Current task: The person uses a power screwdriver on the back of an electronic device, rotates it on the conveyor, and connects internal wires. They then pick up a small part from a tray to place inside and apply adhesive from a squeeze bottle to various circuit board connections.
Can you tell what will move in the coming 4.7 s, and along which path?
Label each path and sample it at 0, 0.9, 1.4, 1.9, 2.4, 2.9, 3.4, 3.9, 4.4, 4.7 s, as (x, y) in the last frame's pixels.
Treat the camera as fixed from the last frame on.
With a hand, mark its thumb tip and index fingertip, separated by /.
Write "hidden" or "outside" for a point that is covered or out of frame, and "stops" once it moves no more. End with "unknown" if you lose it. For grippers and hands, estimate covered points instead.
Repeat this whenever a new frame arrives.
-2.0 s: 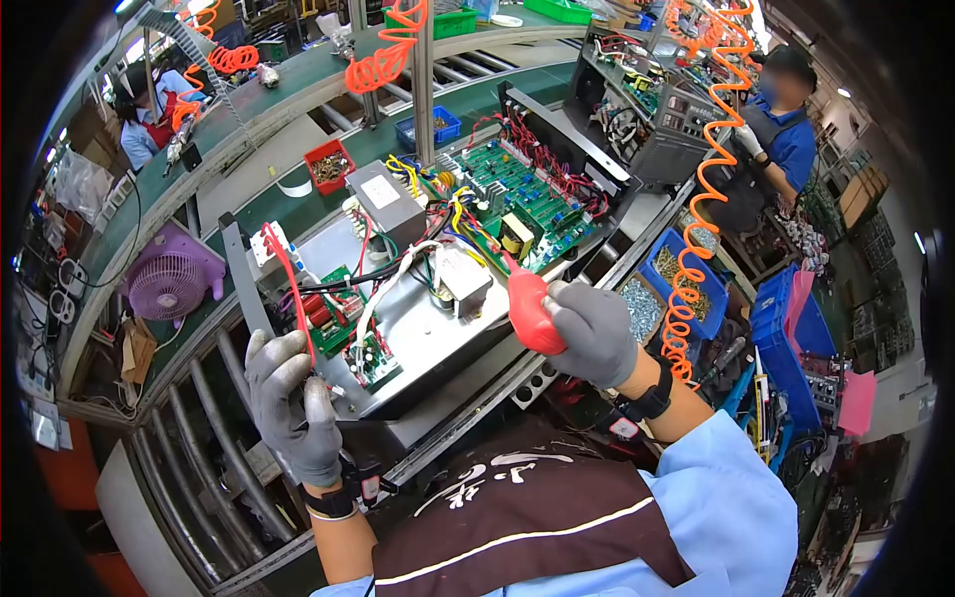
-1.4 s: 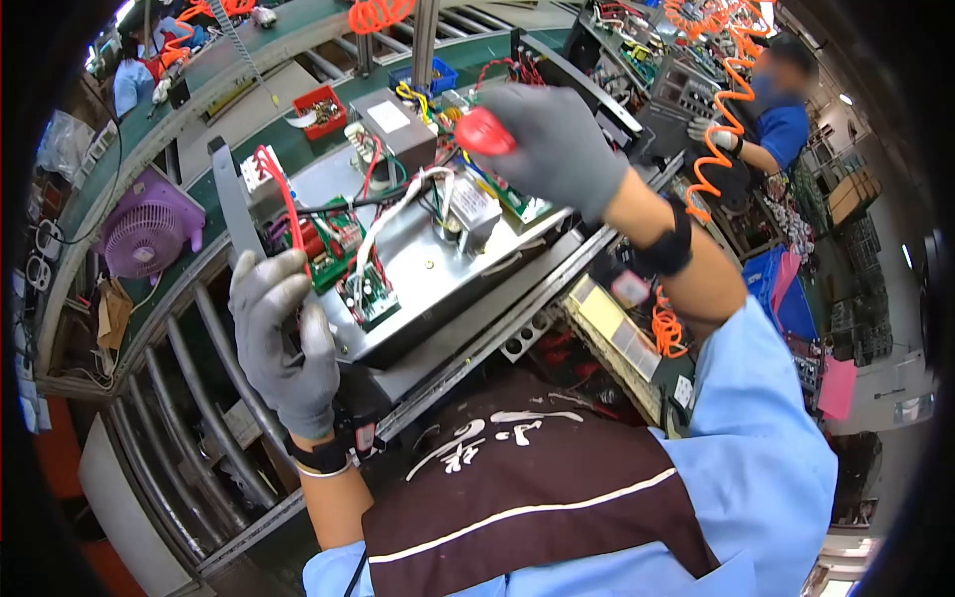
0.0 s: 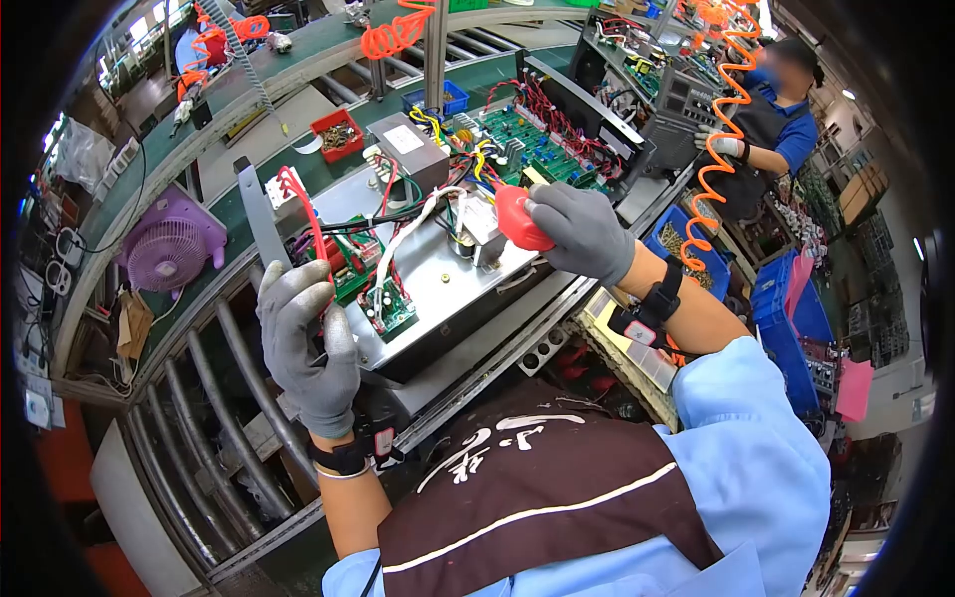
red squeeze bottle: (518, 216) (502, 201) (469, 132) (510, 168) (508, 206) (520, 213) (509, 204) (600, 194) (649, 233) (666, 233)
left hand: (332, 314)/(327, 291) (333, 316)/(329, 293) (333, 311)/(331, 291) (331, 309)/(329, 289) (328, 318)/(325, 290) (334, 318)/(334, 290) (329, 318)/(333, 293) (330, 320)/(330, 293) (321, 319)/(317, 300) (307, 315)/(310, 303)
right hand: (539, 233)/(538, 218) (524, 215)/(516, 197) (465, 150)/(460, 111) (508, 183)/(512, 154) (536, 224)/(525, 211) (545, 227)/(534, 216) (530, 220)/(516, 207) (594, 203)/(618, 190) (676, 230)/(650, 223) (687, 232)/(668, 227)

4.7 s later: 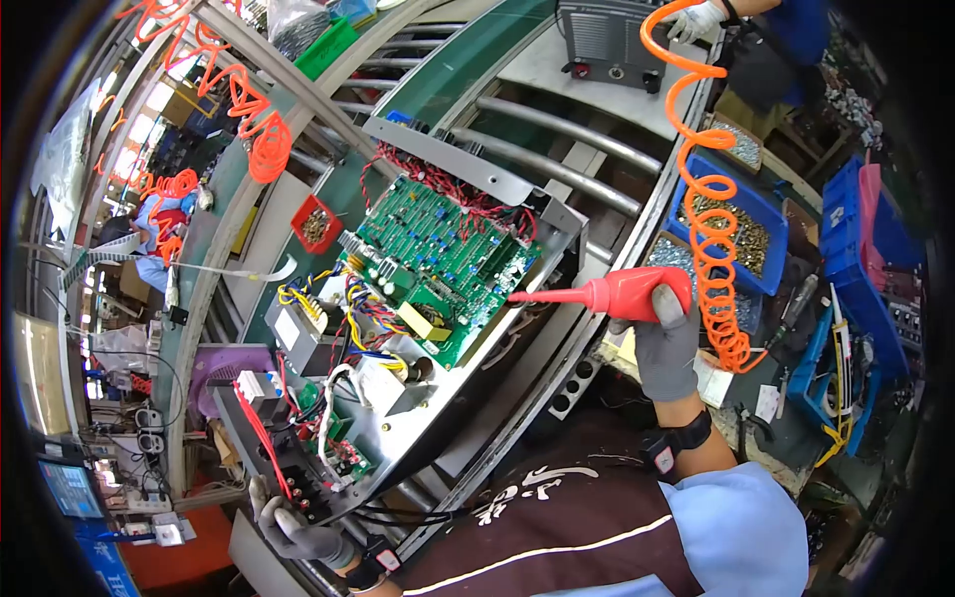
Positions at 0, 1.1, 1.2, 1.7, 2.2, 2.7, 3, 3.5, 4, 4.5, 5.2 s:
red squeeze bottle: (633, 294) (606, 301) (581, 317) (582, 332) (588, 299) (579, 286) (572, 292) (569, 287) (613, 315) (489, 276) (522, 303)
right hand: (664, 287)/(640, 275) (600, 308)/(631, 288) (582, 326)/(602, 310) (589, 348)/(604, 336) (592, 306)/(610, 297) (587, 297)/(596, 286) (577, 298)/(587, 290) (561, 287)/(579, 285) (597, 321)/(628, 311) (500, 276)/(494, 274) (527, 303)/(528, 304)

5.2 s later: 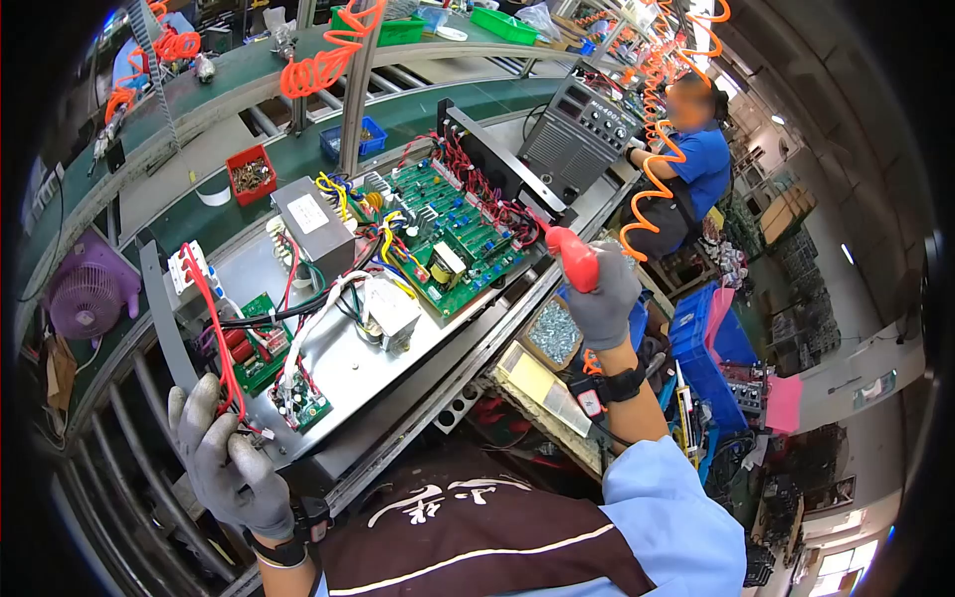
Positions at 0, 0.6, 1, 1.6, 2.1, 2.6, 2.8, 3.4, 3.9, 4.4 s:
red squeeze bottle: (573, 257) (604, 276) (576, 362) (516, 337) (518, 332) (520, 348) (526, 354) (516, 306) (524, 313) (530, 374)
left hand: (228, 445)/(228, 417) (239, 445)/(239, 423) (250, 447)/(256, 421) (196, 439)/(183, 409) (217, 450)/(177, 411) (254, 417)/(230, 383) (285, 426)/(265, 399) (253, 433)/(231, 399) (247, 439)/(229, 400) (237, 446)/(221, 397)
right hand: (568, 261)/(587, 254) (603, 277)/(616, 279) (597, 367)/(578, 357) (509, 336)/(514, 346) (509, 331)/(519, 340) (511, 346)/(515, 359) (517, 352)/(522, 362) (509, 304)/(517, 311) (514, 310)/(520, 320) (542, 381)/(529, 376)

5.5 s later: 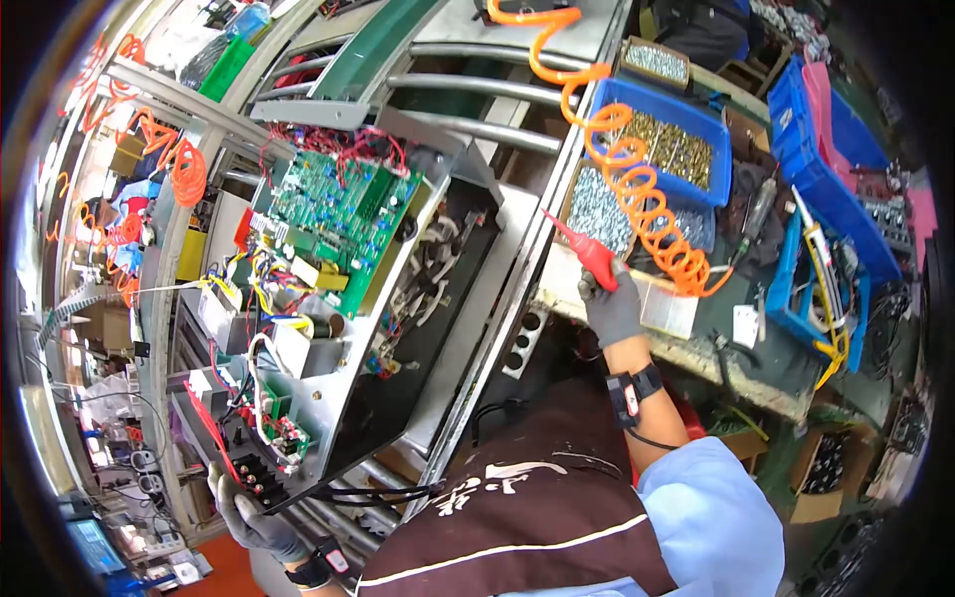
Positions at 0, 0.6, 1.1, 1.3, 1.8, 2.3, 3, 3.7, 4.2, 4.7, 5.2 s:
red squeeze bottle: (592, 257) (622, 197) (625, 179) (625, 175) (607, 157) (614, 164) stops
open gray welding machine chassis with circuit boards: (331, 306) (331, 306) (321, 317) (317, 320) (325, 313) (333, 337) (316, 372) (299, 377) (356, 307) (358, 261) (363, 252)
left hand: (237, 501)/(221, 474) (224, 497)/(202, 473) (219, 497)/(192, 482) (222, 497)/(187, 485) (234, 521)/(215, 526) (231, 528)/(232, 539) (227, 544)/(229, 551) (234, 539)/(220, 546) (309, 502)/(290, 523) (326, 503)/(298, 508) (334, 516)/(319, 507)
right hand: (616, 257)/(604, 255) (634, 188)/(622, 199) (634, 168)/(624, 182) (626, 164)/(620, 183) (607, 149)/(604, 153) (530, 216)/(541, 225) (567, 233)/(581, 232) (460, 243)/(409, 197) (447, 217)/(441, 154) (421, 178)/(407, 147) (409, 184)/(388, 144)

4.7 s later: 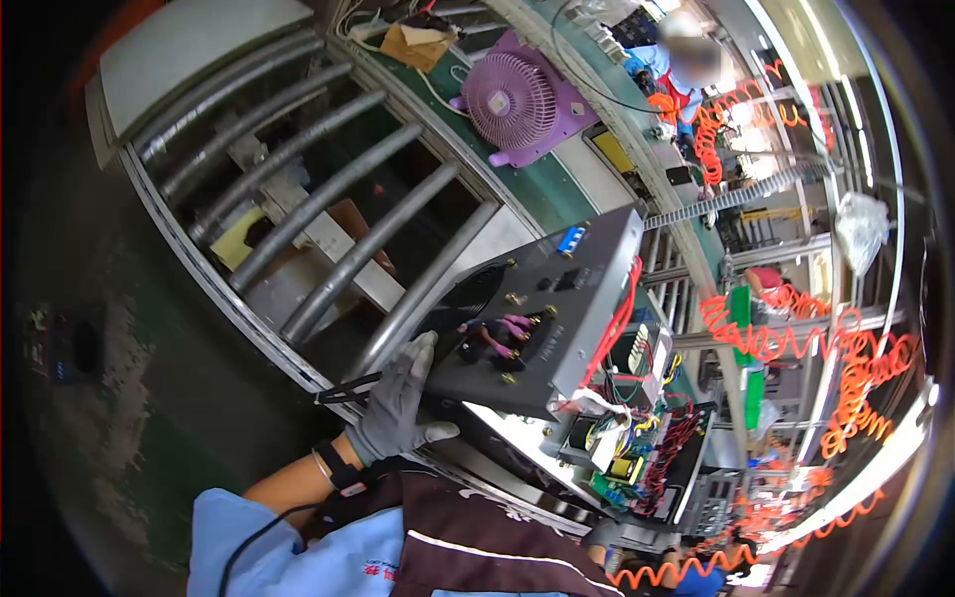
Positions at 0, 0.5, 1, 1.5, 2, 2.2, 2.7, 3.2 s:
open gray welding machine chassis with circuit boards: (560, 366) (553, 372) (583, 390) (604, 411) (633, 397) (587, 380) (570, 380) (589, 425)
left hand: (459, 432)/(424, 340) (428, 425)/(411, 363) (532, 436)/(528, 309) (471, 320)/(450, 270) (654, 220)/(641, 198) (658, 203)/(639, 187) (628, 157)/(602, 150) (684, 236)/(666, 240)
right hand: (630, 504)/(646, 495) (635, 508)/(657, 501) (599, 513)/(622, 511) (615, 507)/(637, 503) (654, 465)/(671, 464) (673, 478)/(692, 477) (513, 460)/(521, 453) (500, 505)/(500, 503)

